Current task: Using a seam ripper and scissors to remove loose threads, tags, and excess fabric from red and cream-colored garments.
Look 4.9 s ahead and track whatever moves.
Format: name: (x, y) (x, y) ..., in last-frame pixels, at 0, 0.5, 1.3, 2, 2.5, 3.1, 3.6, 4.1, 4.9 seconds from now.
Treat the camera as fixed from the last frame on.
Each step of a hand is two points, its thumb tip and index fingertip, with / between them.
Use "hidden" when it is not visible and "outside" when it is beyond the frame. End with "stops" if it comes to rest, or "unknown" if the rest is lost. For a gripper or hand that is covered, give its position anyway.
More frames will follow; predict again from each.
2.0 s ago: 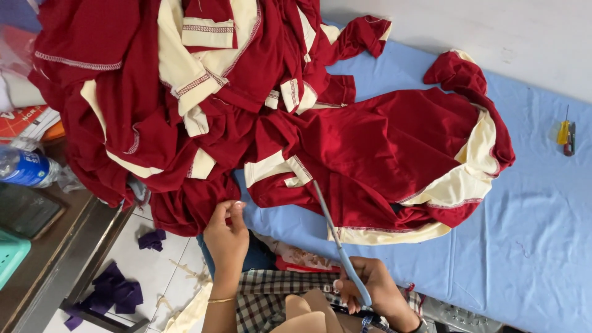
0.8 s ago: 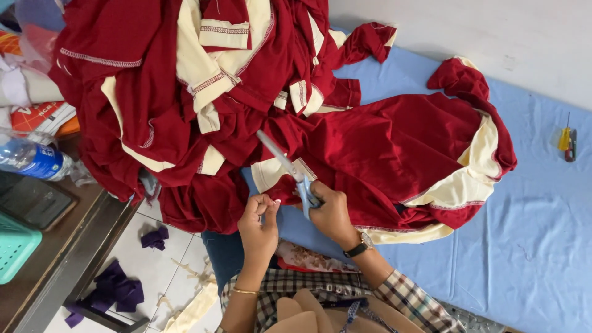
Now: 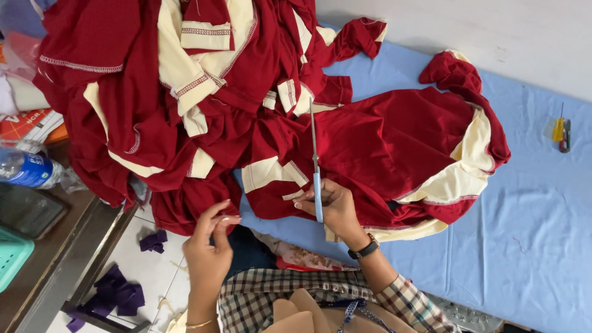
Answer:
blue-handled scissors: (315, 164) (451, 199) (357, 209) (379, 255) (438, 233) (441, 232) (477, 225) (496, 233) (433, 252)
red and cream shirt: (393, 159) (393, 159) (399, 159) (411, 159) (424, 154) (414, 157) (444, 166) (423, 170) (406, 165)
right hand: (298, 206)/(307, 200) (405, 225)/(416, 227) (351, 233)/(368, 239) (363, 289)/(374, 285) (405, 262)/(411, 264) (408, 255)/(411, 259) (430, 244)/(435, 248) (445, 249)/(453, 253) (404, 290)/(410, 281)

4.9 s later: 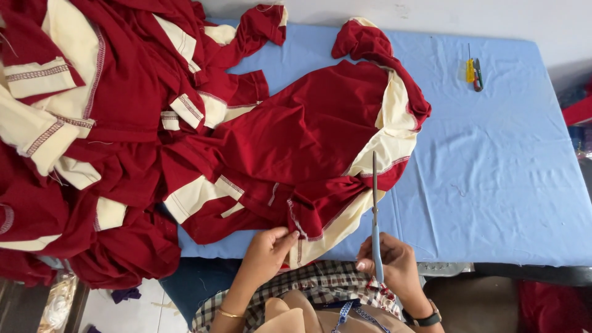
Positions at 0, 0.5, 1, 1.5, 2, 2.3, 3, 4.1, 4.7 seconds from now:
blue-handled scissors: (376, 218) (365, 261) (357, 259) (359, 256) (360, 258) (358, 263) (363, 264) (357, 267) (354, 267)
left hand: (296, 232)/(283, 252) (302, 205)/(308, 187) (299, 207)/(310, 197) (302, 208)/(312, 197) (308, 221)/(314, 215) (314, 224)/(320, 217) (314, 224)/(319, 225) (323, 229)/(324, 215) (327, 232)/(326, 215)
right hand: (356, 263)/(363, 252) (358, 300)/(371, 285) (363, 299)/(384, 288) (368, 291)/(393, 286) (357, 292)/(386, 292) (351, 295)/(383, 299) (362, 293)/(388, 295) (350, 298)/(380, 304) (344, 301)/(382, 305)

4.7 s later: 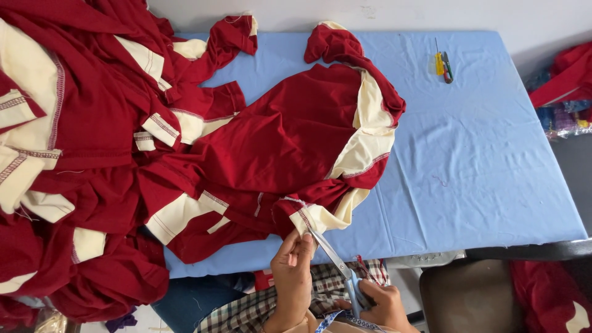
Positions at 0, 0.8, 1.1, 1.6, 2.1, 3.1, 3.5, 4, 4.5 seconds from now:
left hand: (309, 238)/(307, 221) (309, 238)/(310, 220) (306, 236)/(314, 232) (312, 239)/(320, 234) (314, 242)/(320, 227) (307, 243)/(299, 263) (306, 244)/(305, 260) (302, 243)/(310, 244) (310, 248)/(313, 235)
right hand: (336, 304)/(372, 304) (331, 301)/(364, 302) (332, 299)/(365, 304) (358, 302)/(360, 300) (353, 307)/(369, 302) (331, 303)/(364, 299) (335, 297)/(365, 300) (329, 304)/(365, 300) (327, 305)/(364, 301)

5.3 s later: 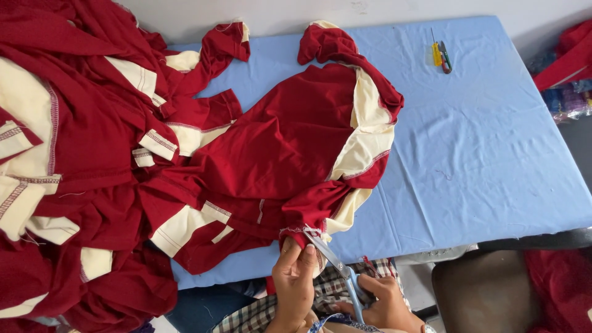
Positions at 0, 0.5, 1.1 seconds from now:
right hand: (334, 308)/(371, 300) (339, 294)/(371, 298) (334, 306)/(371, 297)

